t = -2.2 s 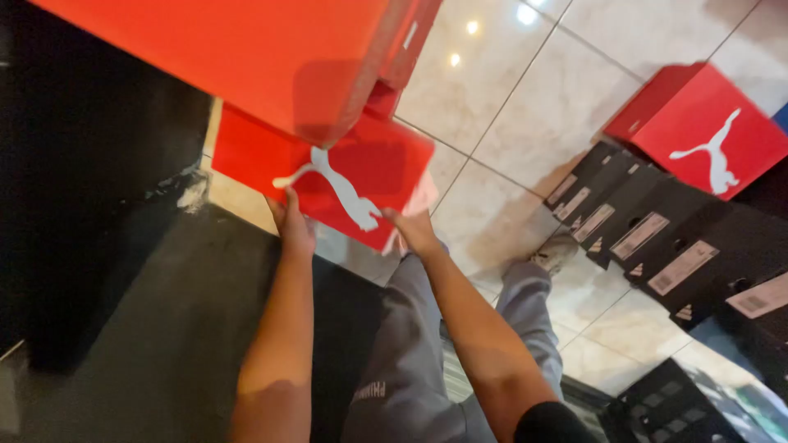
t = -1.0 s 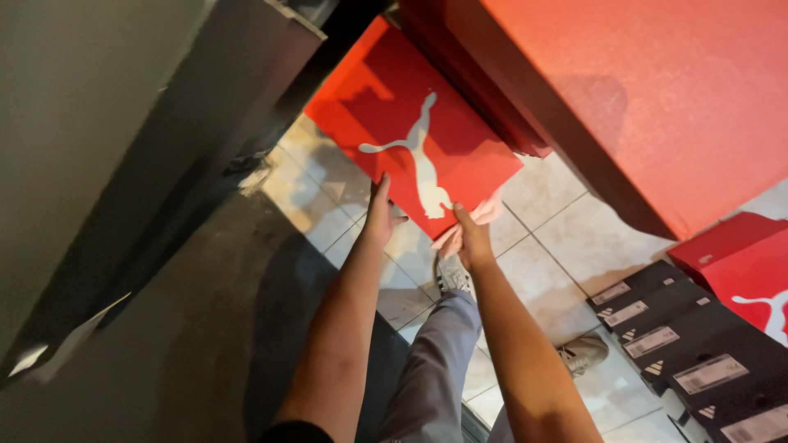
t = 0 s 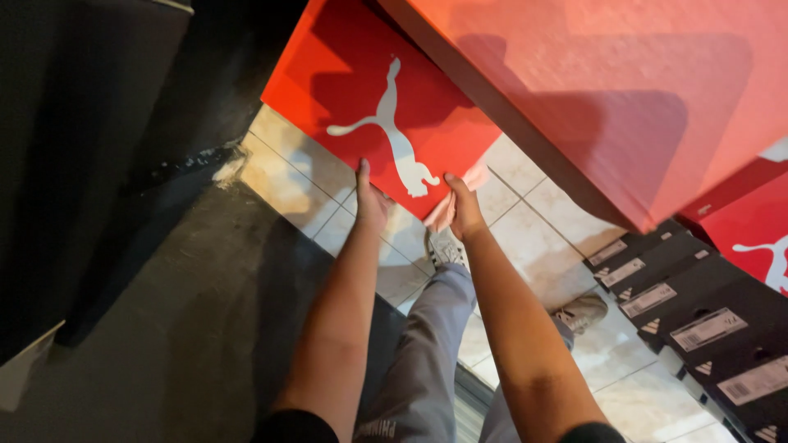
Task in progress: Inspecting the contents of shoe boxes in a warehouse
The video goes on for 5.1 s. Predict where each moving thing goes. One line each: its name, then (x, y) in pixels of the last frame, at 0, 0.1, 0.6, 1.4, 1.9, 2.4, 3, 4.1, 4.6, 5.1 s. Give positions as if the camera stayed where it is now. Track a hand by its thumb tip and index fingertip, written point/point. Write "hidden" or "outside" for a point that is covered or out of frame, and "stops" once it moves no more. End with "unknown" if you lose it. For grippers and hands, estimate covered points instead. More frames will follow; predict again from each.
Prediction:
red Puma shoe box: (756, 240) (756, 240) (756, 240) (756, 240) (756, 240) (756, 240) (755, 238) outside outside outside
pink cloth: (453, 199) (450, 198) (540, 266) (714, 336) (762, 222) outside outside outside outside hidden
left hand: (361, 155)/(374, 155) (360, 153)/(377, 154) (412, 238)/(419, 241) (698, 268)/(684, 263) (767, 197)/(754, 188) outside/(779, 110) outside/(761, 168) outside outside unknown
right hand: (448, 176)/(452, 169) (446, 174)/(451, 169) (529, 254)/(524, 249) (713, 342)/(693, 325) (765, 213)/(750, 209) outside outside outside outside unknown

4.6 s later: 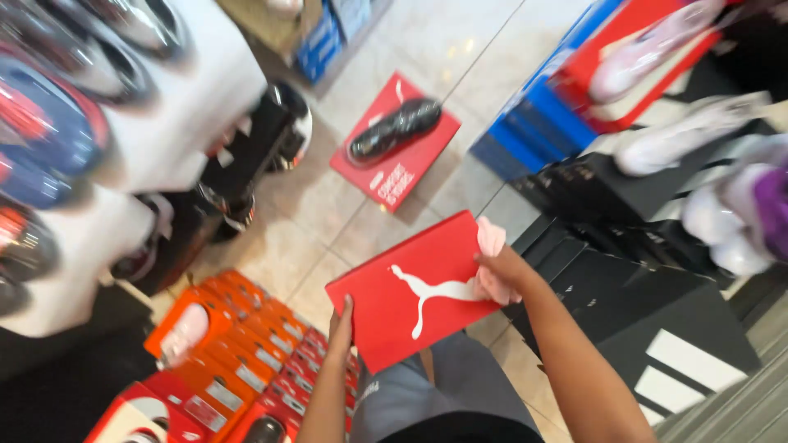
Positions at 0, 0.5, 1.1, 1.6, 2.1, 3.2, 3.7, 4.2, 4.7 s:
red Puma shoe box: (416, 290) (463, 331) (645, 409) (650, 407) (684, 434) (670, 425) (669, 423) (664, 416) (656, 405)
pink cloth: (492, 256) (601, 406) outside outside (755, 392) (672, 341) (672, 361) (677, 366) outside
left hand: (348, 291)/(339, 299) (374, 272)/(366, 268) (649, 339)/(597, 311) (667, 353)/(616, 313) (690, 375)/(655, 327) (683, 372)/(650, 315) (668, 350)/(647, 311) (666, 344)/(646, 307) (662, 339)/(643, 303)
right hand: (471, 258)/(488, 246) (577, 398)/(598, 377) outside outside/(779, 441) (741, 407)/(780, 400) (674, 331)/(663, 330) (641, 384)/(647, 366) (637, 377)/(650, 356) (765, 442)/outside

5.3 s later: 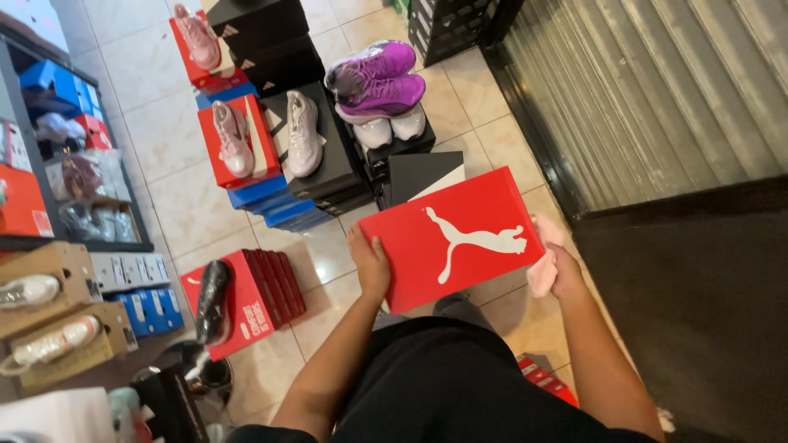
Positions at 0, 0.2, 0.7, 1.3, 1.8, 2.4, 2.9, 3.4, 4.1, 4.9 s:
red Puma shoe box: (451, 240) (455, 239) (449, 237) (446, 239) (446, 239) (445, 242) (446, 244) (448, 245) (459, 240) (473, 287)
pink cloth: (543, 258) (521, 274) (497, 281) (395, 343) (396, 254) (357, 269) (371, 305) (347, 223) (334, 256) (541, 305)
left hand: (376, 239)/(356, 222) (409, 243)/(412, 221) (406, 247)/(407, 224) (402, 250)/(401, 225) (386, 262)/(385, 239) (348, 220)/(342, 207) (376, 309)/(387, 306) (350, 240)/(357, 243) (349, 267)/(355, 262) (539, 323)/(554, 307)
right hand: (549, 242)/(544, 245) (539, 268)/(527, 257) (514, 262)/(520, 270) (405, 332)/(399, 338) (436, 267)/(431, 249) (482, 220)/(497, 183) (492, 221)/(501, 186) (485, 218)/(501, 184) (576, 192)/(549, 177) (629, 327)/(614, 306)

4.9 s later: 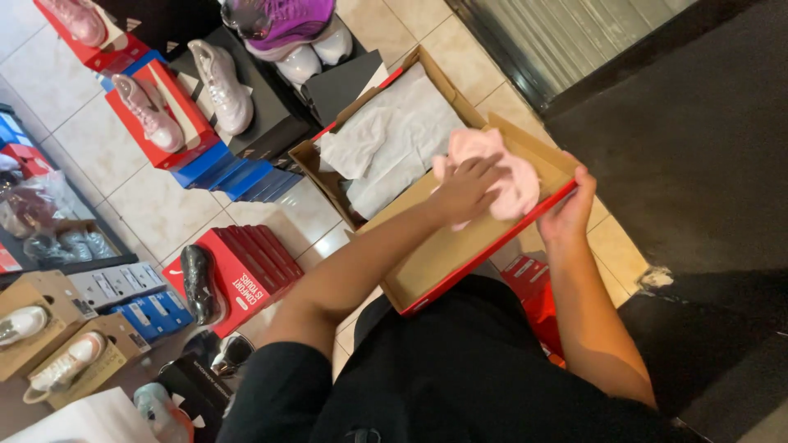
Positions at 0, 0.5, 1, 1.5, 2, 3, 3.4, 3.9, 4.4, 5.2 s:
red Puma shoe box: (425, 178) (425, 182) (427, 175) (430, 175) (430, 174) (427, 174) (431, 172) (388, 131) (383, 130) (388, 138)
pink cloth: (495, 175) (465, 170) (451, 233) (452, 220) (413, 213) (501, 164) (411, 223) (302, 228) (327, 213) (317, 209)
left hand: (496, 194)/(509, 172) (474, 198)/(485, 176) (468, 272)/(474, 244) (458, 240)/(458, 221) (423, 232)/(420, 213) (510, 182)/(508, 161) (403, 228)/(408, 206) (299, 220)/(286, 203) (321, 175)/(316, 178) (318, 161)/(320, 166)
right hand: (584, 166)/(569, 152) (584, 175)/(571, 161) (581, 170)/(569, 157) (586, 159)/(571, 147) (586, 159)/(572, 148) (585, 158)/(570, 149) (582, 148)/(564, 136) (452, 55)/(453, 28) (429, 77)/(426, 47) (441, 80)/(446, 100)

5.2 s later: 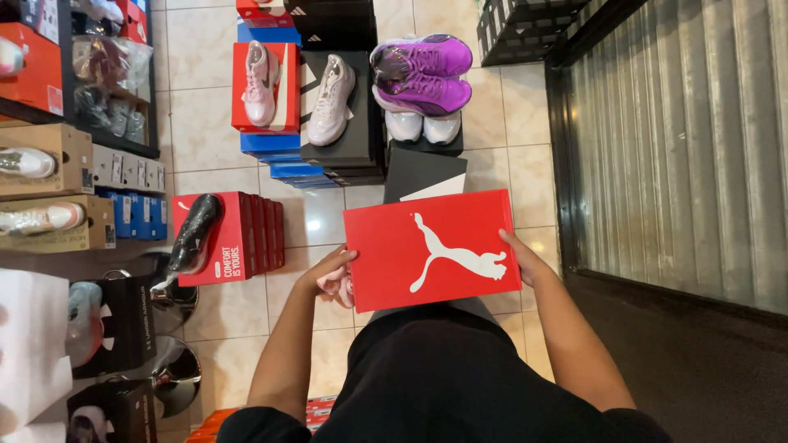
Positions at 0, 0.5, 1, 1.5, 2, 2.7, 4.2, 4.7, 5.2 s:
red Puma shoe box: (431, 250) (432, 241) (447, 306) (491, 411) outside outside outside outside outside
pink cloth: (336, 285) (340, 301) (412, 437) outside outside outside outside outside (528, 437)
left hand: (364, 254)/(362, 244) (356, 265)/(348, 259) (403, 389)/(393, 377) outside outside outside outside outside (504, 433)/(504, 424)
right hand: (503, 227)/(497, 238) (504, 202)/(500, 194) (493, 228)/(479, 217) (490, 301)/(484, 296) (514, 381)/(494, 358) outside/(467, 429) outside/(449, 437) outside/(458, 435) outside/(508, 405)

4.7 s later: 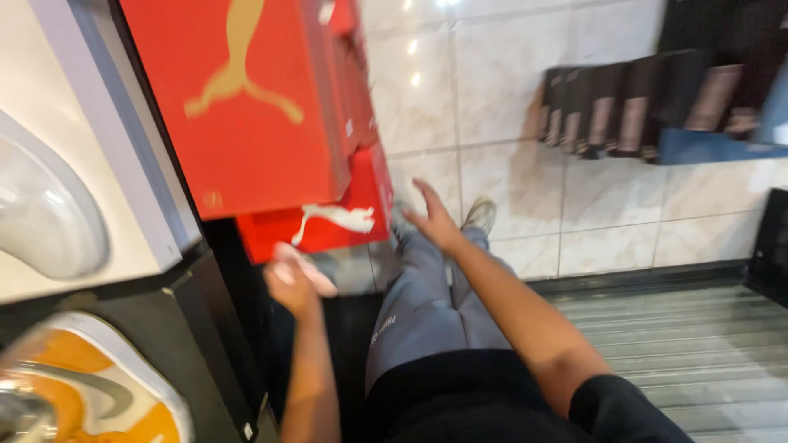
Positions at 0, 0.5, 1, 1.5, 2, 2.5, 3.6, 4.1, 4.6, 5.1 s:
pink cloth: (304, 268) (621, 284) outside outside outside outside outside outside outside outside
left hand: (294, 255)/(280, 259) (633, 248)/(636, 245) outside outside outside outside outside outside outside outside
right hand: (402, 212)/(412, 179) (596, 331)/(663, 250) outside outside outside (786, 117)/outside outside outside outside outside

